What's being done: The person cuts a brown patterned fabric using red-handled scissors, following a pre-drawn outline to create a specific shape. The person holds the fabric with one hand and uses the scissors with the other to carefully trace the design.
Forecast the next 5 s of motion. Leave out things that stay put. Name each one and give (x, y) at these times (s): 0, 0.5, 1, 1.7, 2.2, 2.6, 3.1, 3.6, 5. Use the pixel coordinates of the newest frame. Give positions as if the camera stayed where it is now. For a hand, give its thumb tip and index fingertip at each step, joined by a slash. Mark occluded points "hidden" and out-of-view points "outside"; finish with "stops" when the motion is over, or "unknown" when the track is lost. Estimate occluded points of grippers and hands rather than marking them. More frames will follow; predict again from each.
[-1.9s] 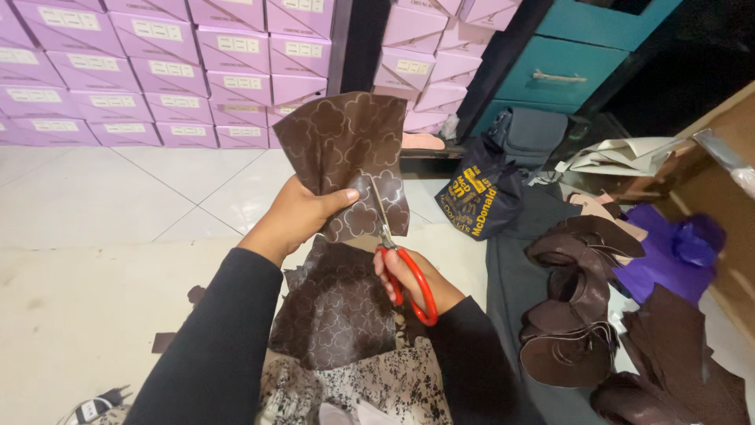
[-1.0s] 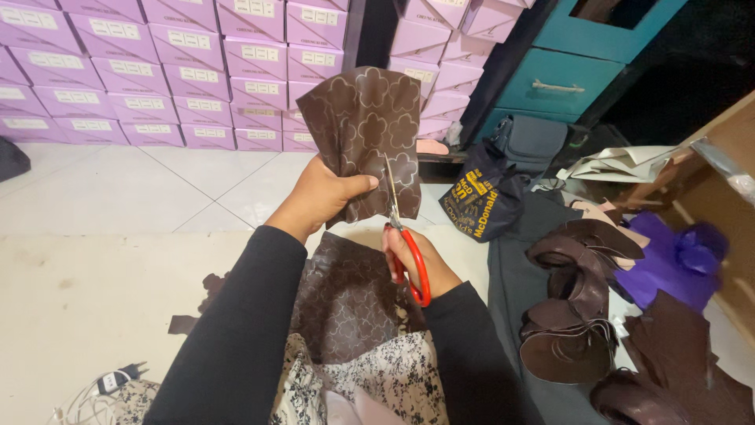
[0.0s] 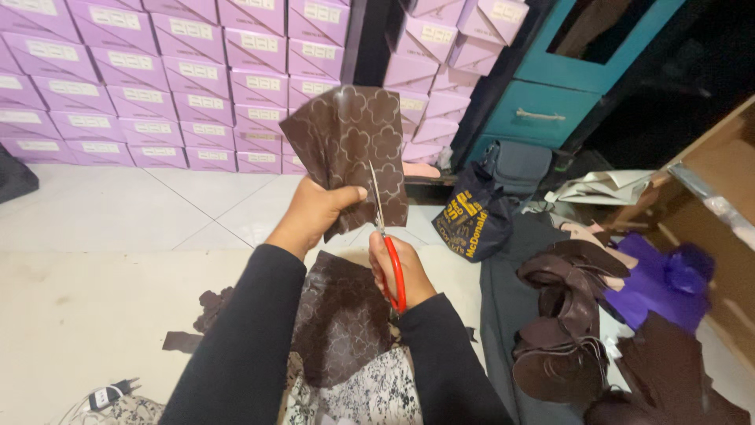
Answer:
brown flower-patterned fabric piece: (352, 156) (353, 166) (353, 172) (350, 168) (354, 169) (354, 166) (361, 169) (359, 173) (350, 166)
left hand: (361, 193)/(362, 176) (360, 197)/(362, 184) (364, 199)/(364, 187) (363, 194)/(362, 183) (366, 196)/(364, 186) (368, 194)/(367, 187) (373, 194)/(374, 192) (364, 197)/(368, 188) (357, 192)/(361, 183)
right hand: (375, 234)/(376, 263) (372, 239)/(373, 265) (373, 240)/(367, 263) (373, 240)/(369, 262) (376, 235)/(366, 257) (378, 235)/(372, 261) (391, 238)/(368, 254) (380, 240)/(369, 261) (388, 242)/(362, 262)

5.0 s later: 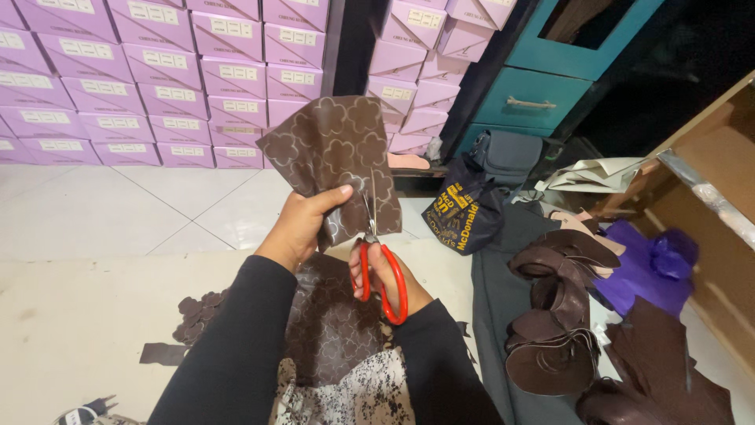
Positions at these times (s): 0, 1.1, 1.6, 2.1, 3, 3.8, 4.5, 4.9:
red-handled scissors: (372, 240) (365, 254) (378, 254) (399, 261) (386, 261) (392, 252) (391, 246) (393, 246)
brown flower-patterned fabric piece: (336, 163) (316, 160) (321, 160) (331, 169) (332, 167) (365, 182) (362, 177) (361, 175)
left hand: (345, 191)/(349, 180) (327, 185)/(331, 173) (330, 188)/(331, 177) (340, 192)/(341, 180) (343, 192)/(343, 182) (370, 209)/(371, 189) stops
right hand: (379, 243)/(352, 263) (377, 247)/(351, 286) (390, 251)/(369, 289) (415, 256)/(394, 297) (393, 261)/(377, 292) (381, 257)/(371, 272) (379, 252)/(374, 264) (380, 252)/(380, 270)

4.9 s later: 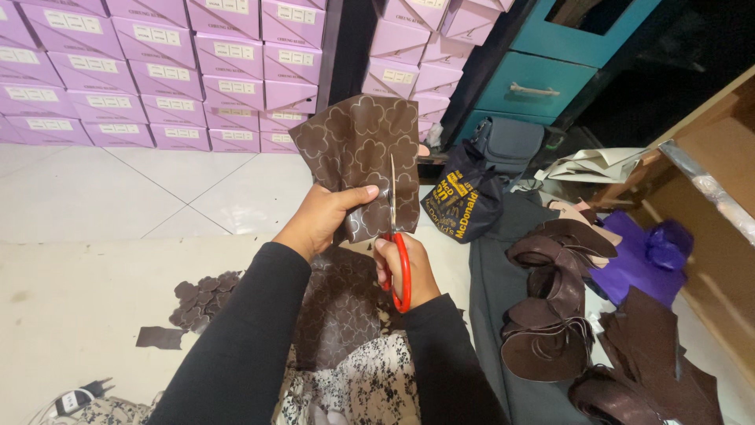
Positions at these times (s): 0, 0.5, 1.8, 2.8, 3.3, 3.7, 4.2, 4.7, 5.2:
brown flower-patterned fabric piece: (363, 162) (362, 160) (364, 172) (361, 175) (364, 175) (364, 174) (357, 174) (368, 187) (363, 188)
left hand: (372, 191)/(373, 175) (370, 189)/(371, 171) (366, 186)/(362, 179) (363, 192)/(367, 191) (367, 193)/(368, 190) (367, 193)/(369, 186) (365, 191)/(369, 189) (373, 204)/(378, 204) (370, 201)/(376, 204)
right hand: (382, 240)/(381, 257) (381, 242)/(382, 258) (379, 245)/(360, 261) (377, 243)/(367, 257) (372, 247)/(368, 257) (374, 246)/(372, 261) (375, 245)/(372, 259) (386, 248)/(379, 259) (381, 244)/(379, 260)

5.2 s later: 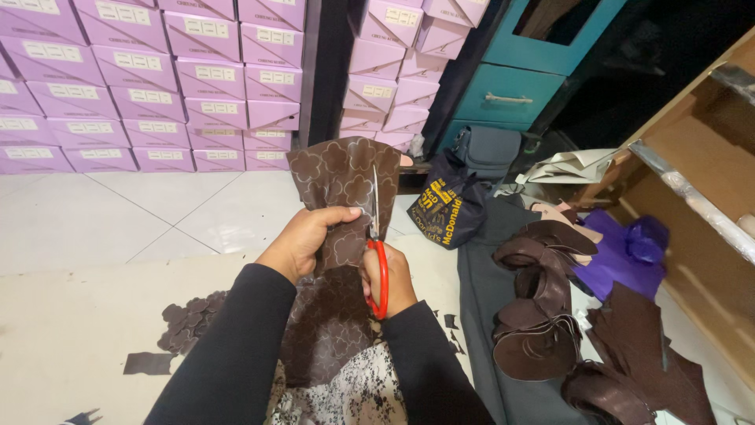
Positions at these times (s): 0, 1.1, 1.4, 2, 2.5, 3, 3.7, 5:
red-handled scissors: (375, 240) (381, 240) (362, 249) stops
brown flower-patterned fabric piece: (346, 198) (349, 214) (332, 231) (329, 241) (333, 240) (329, 237) (330, 238) (325, 241)
left hand: (353, 210)/(359, 213) (330, 193)/(339, 196) (335, 207)/(331, 183) (335, 213)/(337, 203) (339, 210)/(341, 196) (334, 208)/(334, 192) (338, 210)/(341, 194) (331, 202)/(333, 197)
right hand: (367, 253)/(365, 269) (373, 251)/(370, 263) (356, 263)/(357, 273) (358, 270)/(349, 277) (363, 268)/(354, 273) (358, 266)/(353, 277) (357, 266)/(347, 275) (355, 265)/(354, 277)

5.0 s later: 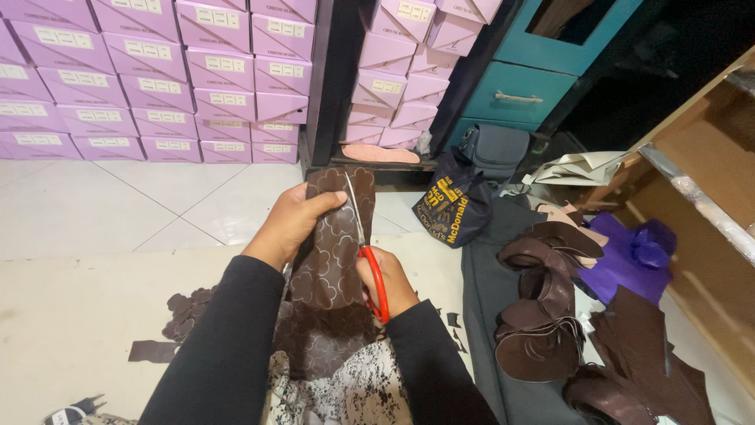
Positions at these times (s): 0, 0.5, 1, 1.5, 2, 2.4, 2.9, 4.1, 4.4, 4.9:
red-handled scissors: (363, 246) (366, 245) (373, 243) stops
brown flower-patterned fabric piece: (332, 236) (337, 242) (347, 244) stops
left hand: (339, 197)/(340, 193) (348, 204)/(350, 197) (354, 203)/(355, 195) (355, 199)/(356, 193) (355, 198)/(357, 194) (356, 197)/(356, 191) (358, 200)/(358, 194) (352, 193)/(352, 189) stops
right hand: (361, 262)/(359, 273) (361, 257)/(359, 269) (369, 254)/(351, 258) (371, 252)/(354, 255) (367, 245)/(348, 241) (367, 245)/(349, 246) (368, 245)/(350, 246) (364, 249)/(346, 248) stops

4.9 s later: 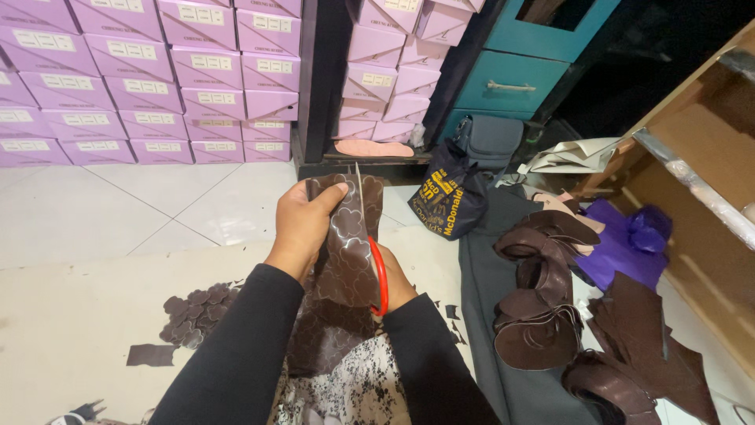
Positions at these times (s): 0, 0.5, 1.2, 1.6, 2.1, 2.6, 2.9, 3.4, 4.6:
red-handled scissors: (368, 236) (366, 236) (368, 234) (367, 234) (368, 232) (400, 216) (397, 191) (392, 189) (354, 238)
brown flower-patterned fabric piece: (344, 240) (343, 239) (343, 240) (340, 241) (336, 243) (342, 221) (335, 202) (338, 184) (292, 144)
left hand: (343, 186)/(341, 185) (339, 184)/(338, 184) (343, 186)/(343, 184) (342, 189)/(344, 185) (341, 191)/(342, 191) (322, 193)/(318, 184) (299, 164)/(308, 174) (321, 191)/(329, 192) (317, 190)/(311, 171)
right hand: (356, 245)/(340, 247) (357, 247)/(341, 248) (354, 243)/(342, 245) (360, 246)/(344, 248) (363, 239)/(349, 247) (367, 229)/(367, 212) (364, 207)/(363, 186) (359, 199)/(363, 195) (344, 250)/(350, 265)

